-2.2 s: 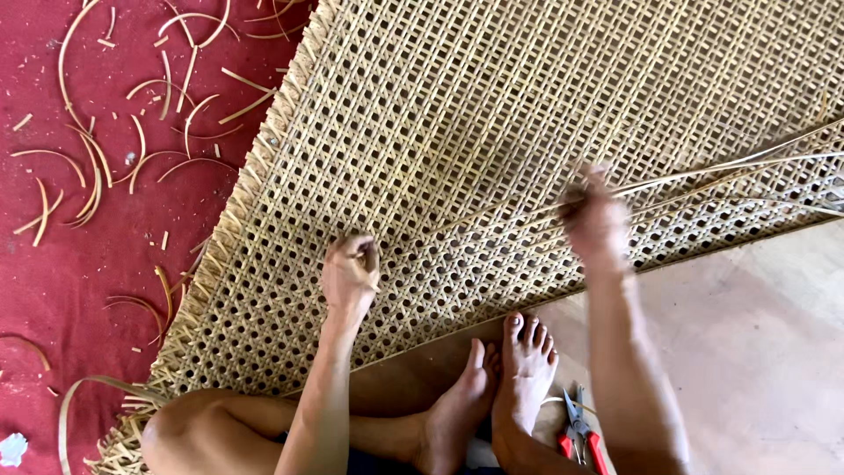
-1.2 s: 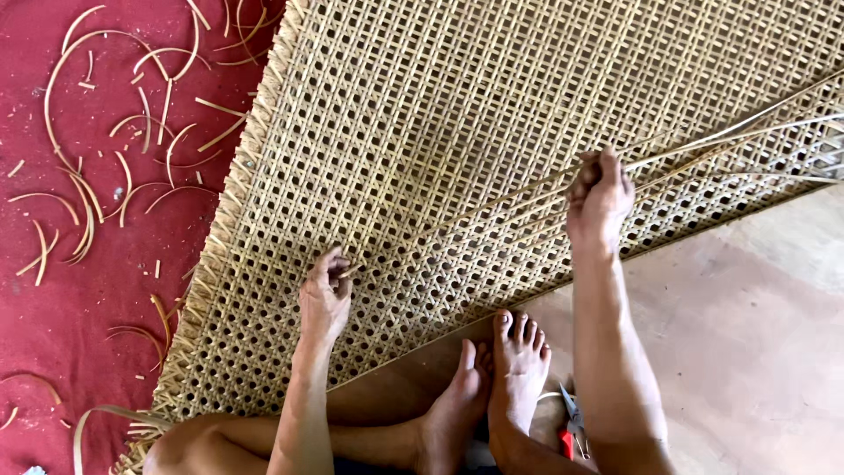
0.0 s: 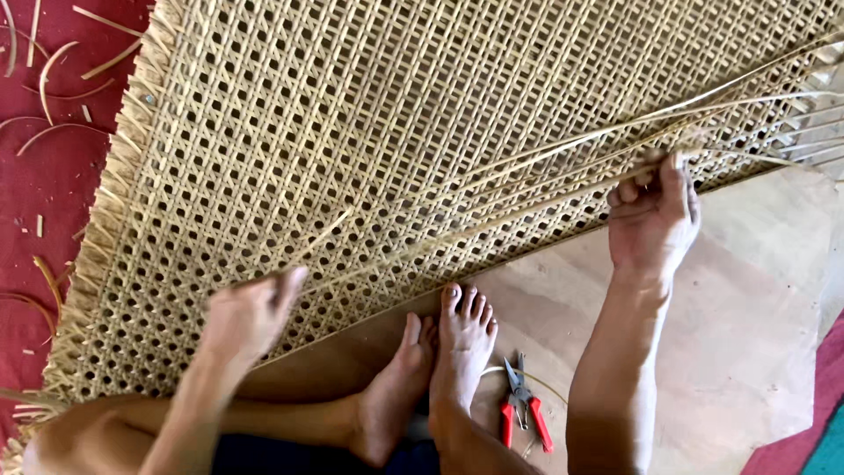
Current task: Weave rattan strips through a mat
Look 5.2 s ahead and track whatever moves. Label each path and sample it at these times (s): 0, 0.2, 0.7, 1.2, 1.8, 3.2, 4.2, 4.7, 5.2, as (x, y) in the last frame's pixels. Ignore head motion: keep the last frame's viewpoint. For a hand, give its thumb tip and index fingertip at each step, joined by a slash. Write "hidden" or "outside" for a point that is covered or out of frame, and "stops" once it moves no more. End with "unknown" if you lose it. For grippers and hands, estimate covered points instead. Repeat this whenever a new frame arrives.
long thin rattan strip: (475, 230) (404, 270) (274, 332) (252, 367) (288, 322) (235, 366) (307, 235) (239, 254) (253, 247)
left hand: (303, 284)/(297, 302) (312, 292)/(313, 294) (396, 237)/(397, 226) (358, 237)/(360, 230) (400, 199)/(401, 182) (356, 257)/(355, 244) (438, 194)/(438, 180) (400, 224)/(404, 213) (423, 183)/(430, 172)
right hand: (659, 161)/(640, 164) (512, 201)/(495, 205) (404, 253)/(400, 243) (376, 200)/(377, 198) (426, 179)/(427, 178) (421, 179)/(422, 176) (491, 151)/(488, 150) (417, 188)/(420, 184) (485, 153)/(487, 151)

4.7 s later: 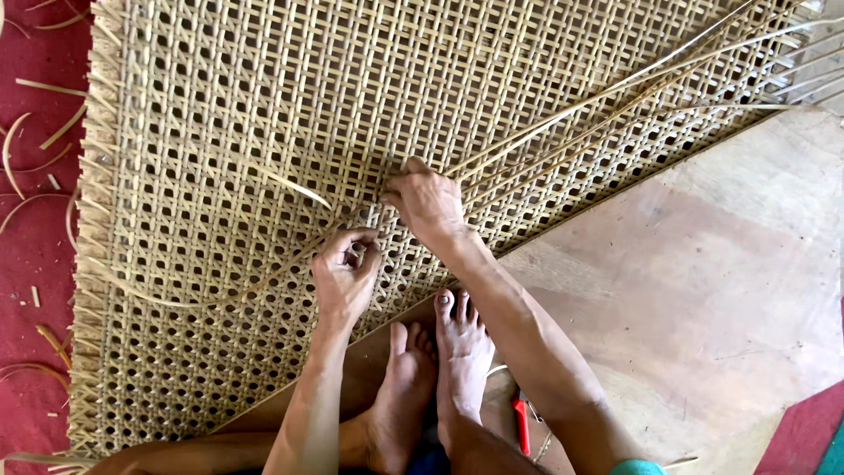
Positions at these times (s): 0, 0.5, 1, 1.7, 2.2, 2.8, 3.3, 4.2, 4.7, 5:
long thin rattan strip: (211, 302) (214, 302) (211, 307) (218, 302) (217, 303) (227, 302) (372, 207) (477, 125) (552, 110) (527, 133)
left hand: (372, 243)/(374, 231) (389, 197)/(394, 186) (394, 224)/(398, 214) (401, 197)/(402, 198) (399, 218)/(403, 209) (357, 237)/(357, 227) (276, 287)/(271, 259) (231, 223)/(255, 209) (304, 225)/(302, 212) (329, 231)/(326, 220)
right hand: (387, 200)/(390, 196) (445, 158)/(448, 156) (413, 182)/(413, 179) (415, 186)/(412, 176) (411, 188)/(413, 176) (463, 145)/(466, 143) (577, 93)/(571, 93) (433, 157)/(429, 171) (624, 74)/(608, 68) (556, 94)/(539, 93)

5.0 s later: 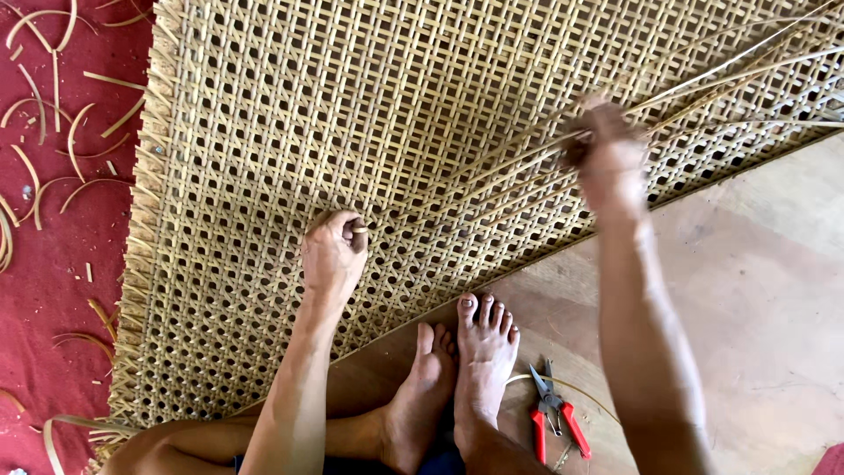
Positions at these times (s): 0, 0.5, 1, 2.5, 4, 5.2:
long thin rattan strip: (561, 140) (576, 131) (641, 103) (641, 103) hidden hidden
long thin rattan strip: hidden hidden hidden hidden (395, 278) outside
left hand: (357, 228)/(355, 217) (352, 242)/(353, 226) (373, 255)/(362, 229) (379, 322)/(378, 291) outside (117, 386)/(126, 376)
right hand: (594, 102)/(576, 101) (544, 125)/(528, 146) (571, 273)/(566, 282) (441, 321)/(450, 295) (512, 315)/(505, 294) (115, 371)/(126, 365)

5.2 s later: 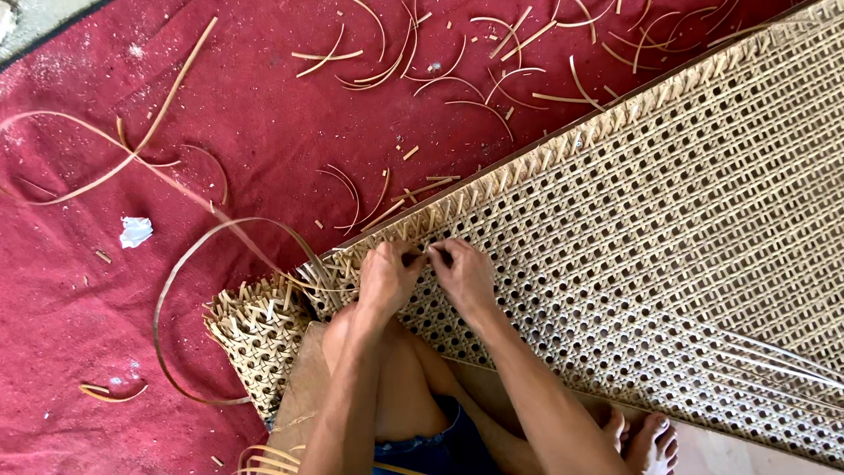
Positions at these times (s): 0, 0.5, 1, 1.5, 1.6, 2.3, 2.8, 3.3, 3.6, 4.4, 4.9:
long thin rattan strip: (92, 128) (91, 132) (94, 130) (119, 134) (124, 150) (158, 144) (152, 139) (165, 138) (193, 158) (245, 169) (188, 153)
left hand: (424, 265)/(426, 261) (407, 251)/(408, 249) (407, 251)/(409, 246) (399, 238)/(408, 236) (412, 238)/(426, 234) (420, 268)/(419, 262) (423, 256)/(424, 242) (437, 242)/(450, 236) (470, 262)/(470, 254) (440, 266)/(441, 262) (446, 239)/(447, 229)
right hand: (430, 253)/(429, 253) (430, 241)/(430, 234) (425, 247)/(425, 231) (426, 235)/(430, 236) (452, 244)/(455, 243) (436, 243)/(440, 242) (432, 247)/(442, 243) (523, 236)/(525, 238) (507, 243)/(509, 244) (458, 250)/(466, 246) (519, 240)/(519, 243)

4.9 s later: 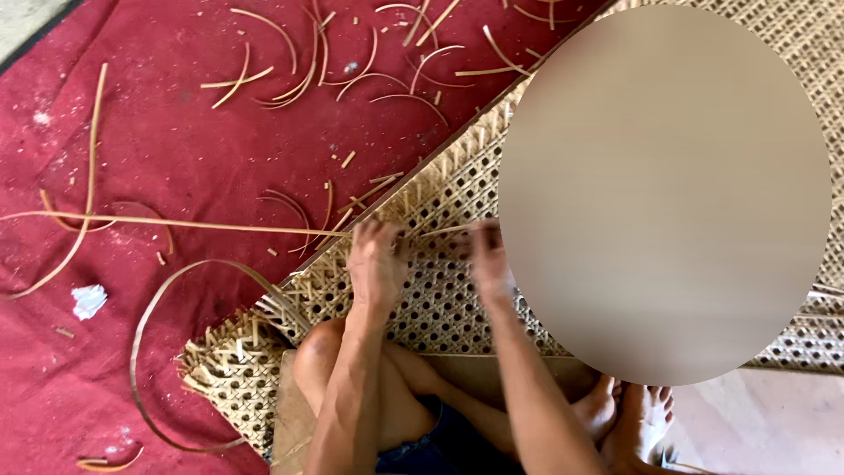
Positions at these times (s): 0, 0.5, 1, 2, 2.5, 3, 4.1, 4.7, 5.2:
long thin rattan strip: (99, 218) (84, 219) (269, 279) (495, 246) (518, 245) (555, 255) (569, 247) (575, 261) (600, 265)
left hand: (400, 240)/(398, 229) (327, 228)/(295, 229) (332, 226)/(327, 220) (356, 236)/(353, 241) (342, 241)/(292, 236) (324, 240)/(321, 236) (317, 234)/(307, 233) (362, 253)/(359, 246) (362, 249)/(357, 245)
right hand: (470, 225)/(472, 227) (461, 231)/(444, 229) outside (753, 248)/(730, 245) (451, 246)/(439, 250) (621, 251)/(611, 267) (460, 248)/(451, 250) (508, 248)/(498, 247) (542, 252)/(535, 258)

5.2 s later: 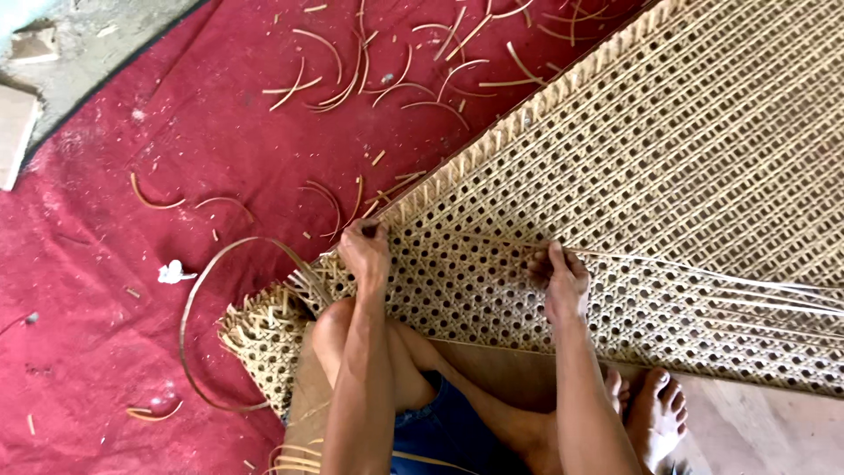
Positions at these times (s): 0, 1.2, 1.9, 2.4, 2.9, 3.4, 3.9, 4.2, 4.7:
long thin rattan strip: (607, 256) (601, 267) (518, 338) (530, 319) (325, 154) (238, 185) (271, 157) (277, 153) (303, 142)
left hand: (385, 231)/(382, 227) (496, 274)/(491, 262) (452, 360)/(441, 316) (494, 356)/(495, 334) (323, 248)/(331, 259) (468, 290)/(469, 283) (441, 252)/(439, 251) (435, 253)/(436, 251) (491, 245)/(498, 232)
right hand: (552, 243)/(545, 248) (681, 273)/(686, 276) (573, 305)/(572, 309) (517, 323)/(520, 320) (594, 273)/(591, 289) (483, 281)/(487, 280) (455, 238)/(456, 240) (451, 239)/(460, 236) (507, 238)/(508, 237)

